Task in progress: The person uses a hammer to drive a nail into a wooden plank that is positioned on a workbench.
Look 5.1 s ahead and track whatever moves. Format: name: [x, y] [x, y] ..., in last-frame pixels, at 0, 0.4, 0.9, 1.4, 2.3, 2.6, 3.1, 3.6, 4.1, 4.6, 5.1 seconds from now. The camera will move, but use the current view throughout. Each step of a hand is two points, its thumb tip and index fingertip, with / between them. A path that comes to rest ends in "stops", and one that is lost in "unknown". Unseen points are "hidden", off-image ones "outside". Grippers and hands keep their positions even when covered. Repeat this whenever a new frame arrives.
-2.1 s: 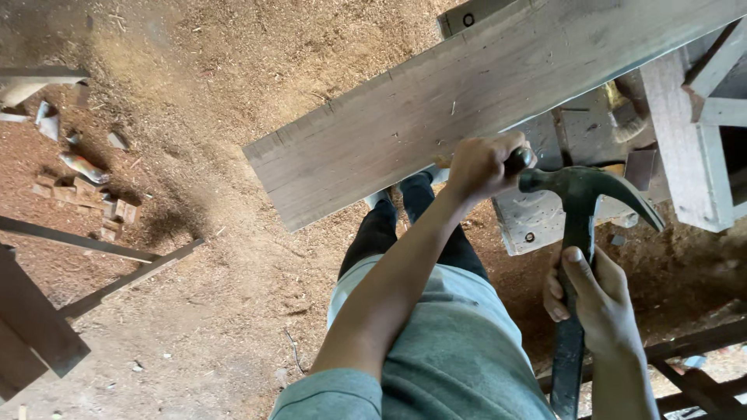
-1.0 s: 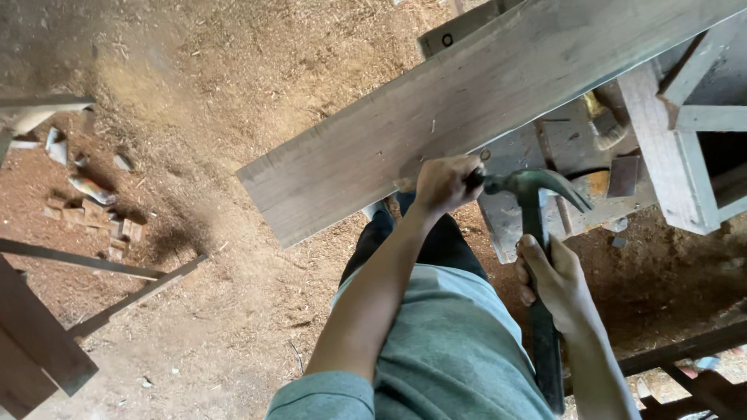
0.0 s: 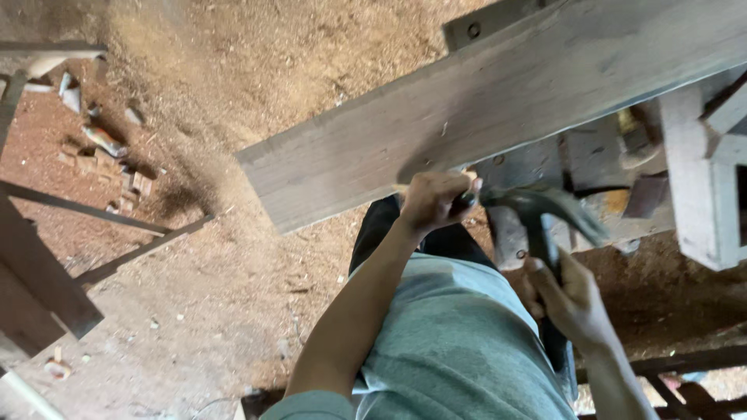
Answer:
claw hammer with dark handle: [543, 250] [575, 242] [565, 231] [589, 228] [583, 240] [576, 237] [560, 231] [575, 233] [553, 234] [562, 236] [553, 233]
chisel with dark handle: [460, 199] [492, 181] [502, 175] [505, 172] [501, 176] [495, 177] [496, 176] [490, 174] [487, 179] [482, 178] [479, 183]
left hand: [479, 187]/[460, 195] [507, 174]/[505, 173] [516, 170]/[516, 166] [516, 171]/[512, 168] [511, 173]/[509, 170] [511, 172]/[510, 164] [507, 174]/[503, 175] [504, 175]/[501, 170] [502, 176]/[497, 171] [496, 179]/[495, 173] [495, 184]/[491, 178]
right hand: [527, 262]/[526, 272] [558, 252]/[549, 263] [556, 242]/[546, 253] [579, 233]/[563, 247] [572, 241]/[557, 250] [560, 242]/[552, 256] [554, 239]/[545, 256] [563, 239]/[550, 251] [547, 239]/[540, 251] [551, 243]/[542, 258] [546, 240]/[535, 252]

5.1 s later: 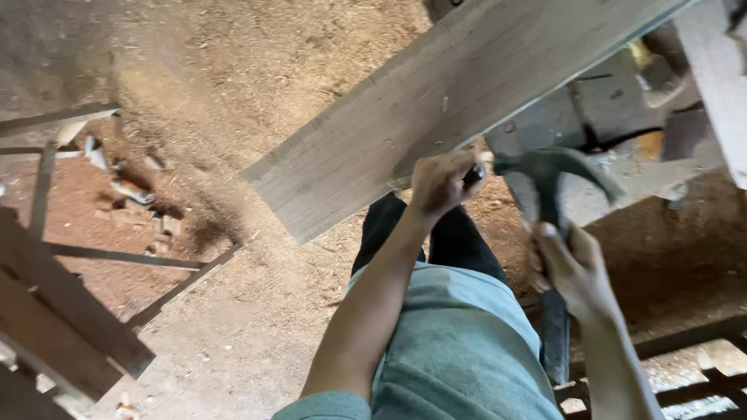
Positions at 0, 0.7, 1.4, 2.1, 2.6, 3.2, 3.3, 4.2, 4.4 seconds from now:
claw hammer with dark handle: [550, 218] [620, 191] [618, 180] [587, 193] [574, 207] [593, 205] [592, 202] [564, 219] [607, 210]
chisel with dark handle: [469, 176] [523, 145] [518, 138] [505, 143] [489, 156] stops
left hand: [486, 174]/[480, 169] [539, 145]/[535, 130] [530, 136]/[524, 131] [521, 133]/[512, 137] [508, 149]/[497, 152] [511, 151]/[500, 153] [514, 150]/[499, 157] [502, 159]/[501, 146] [511, 153]/[500, 152]
right hand: [543, 227]/[535, 240] [607, 188]/[587, 205] [611, 182]/[592, 198] [581, 194]/[566, 213] [556, 207]/[551, 223] [574, 206]/[565, 221] [574, 204]/[568, 222] [549, 226]/[549, 244] [590, 213]/[583, 232]

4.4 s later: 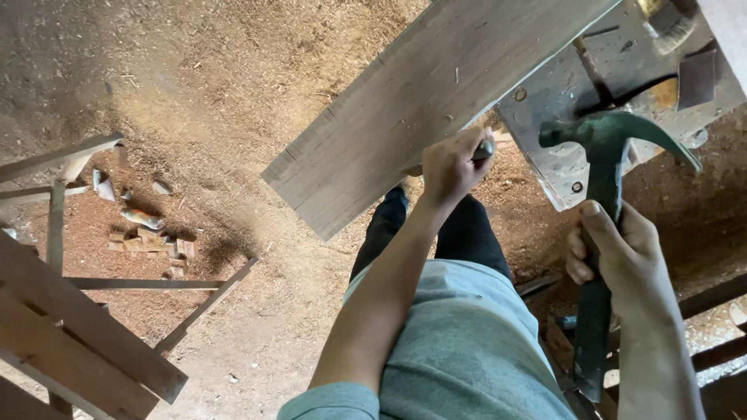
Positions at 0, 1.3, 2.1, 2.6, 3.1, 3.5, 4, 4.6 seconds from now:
claw hammer with dark handle: [602, 198] [565, 222] [572, 196] [545, 187] [580, 176] [583, 170] [541, 192] [544, 188]
chisel with dark handle: [477, 152] [474, 154] [477, 144] [477, 140] [471, 138] [470, 140] [469, 143] [465, 143]
left hand: [497, 142]/[485, 142] [492, 146]/[484, 145] [492, 141]/[486, 135] [487, 136]/[486, 131] [487, 135]/[478, 126] [484, 136]/[477, 126] [480, 139]/[475, 132] [475, 138]/[466, 136]
right hand: [583, 204]/[579, 224] [555, 231]/[554, 245] [551, 198]/[546, 213] [541, 192]/[541, 212] [568, 179]/[560, 197] [571, 168]/[556, 192] [516, 196]/[538, 214] [519, 203]/[525, 205]

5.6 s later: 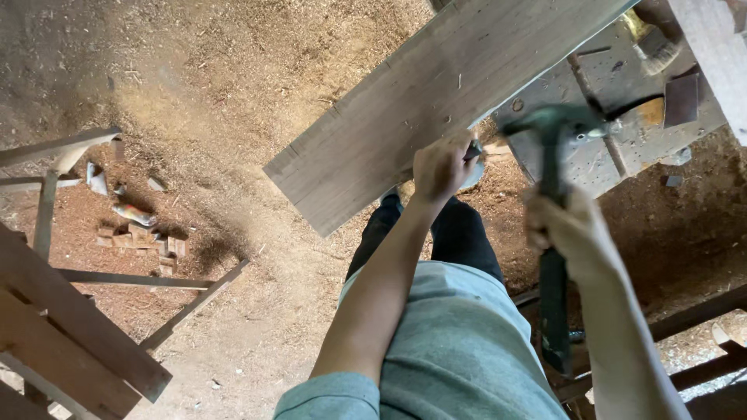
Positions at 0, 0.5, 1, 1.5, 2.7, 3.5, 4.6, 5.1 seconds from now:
claw hammer with dark handle: [551, 189] [537, 199] [560, 185] [524, 201] [537, 214] [520, 214] [575, 192] [558, 196]
chisel with dark handle: [468, 152] [465, 151] [458, 155] [459, 152] [457, 157] [419, 176] [485, 156] [484, 152]
left hand: [476, 146]/[470, 143] [477, 144]/[469, 147] [467, 153]/[460, 143] [466, 152]/[458, 154] [469, 151]/[462, 141] [429, 173]/[425, 168] [498, 154]/[493, 138] [494, 152]/[486, 147]
right hand: [525, 205]/[529, 202] [514, 212]/[530, 214] [524, 189]/[538, 207] [502, 211]/[521, 217] [508, 229]/[521, 235] [497, 232]/[510, 229] [552, 208]/[561, 216] [540, 201]/[545, 209]

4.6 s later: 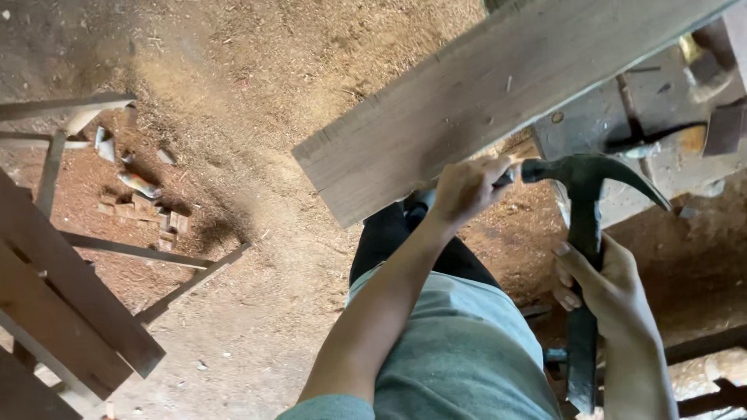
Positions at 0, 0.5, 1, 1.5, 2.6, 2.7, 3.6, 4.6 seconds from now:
claw hammer with dark handle: [585, 233] [567, 234] [594, 231] [586, 226] [558, 234] [580, 236] [542, 229] [550, 253]
chisel with dark handle: [500, 178] [499, 175] [497, 166] [492, 168] [484, 171] [485, 171] [472, 167] [472, 162]
left hand: [514, 179]/[511, 162] [510, 176]/[502, 170] [514, 165]/[502, 162] [505, 165]/[502, 156] [497, 170]/[499, 159] [498, 168]/[499, 157] [484, 164]/[490, 158] [490, 152]/[477, 163]
right hand: [558, 245]/[566, 254] [547, 236]/[551, 244] [561, 231]/[568, 247] [561, 225]/[559, 241] [539, 236]/[547, 250] [548, 240]/[553, 246] [518, 237]/[528, 250] [523, 268]/[531, 280]

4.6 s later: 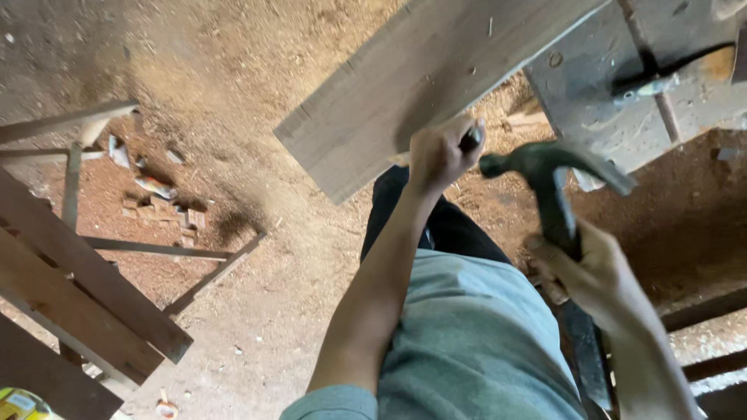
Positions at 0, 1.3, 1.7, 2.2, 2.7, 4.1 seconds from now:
claw hammer with dark handle: [559, 228] [545, 214] [547, 209] [522, 208] [552, 205] [538, 214]
chisel with dark handle: [466, 141] [456, 152] [452, 155] [442, 158] [469, 151] [452, 157]
left hand: [482, 128]/[471, 141] [472, 138]/[475, 138] [469, 148]/[462, 150] [462, 153]/[462, 148] [489, 143]/[491, 138] [463, 150]/[454, 147]
right hand: [531, 247]/[542, 257] [520, 224]/[536, 236] [520, 217]/[525, 227] [501, 220]/[519, 234] [528, 218]/[536, 228] [516, 226]/[523, 235]

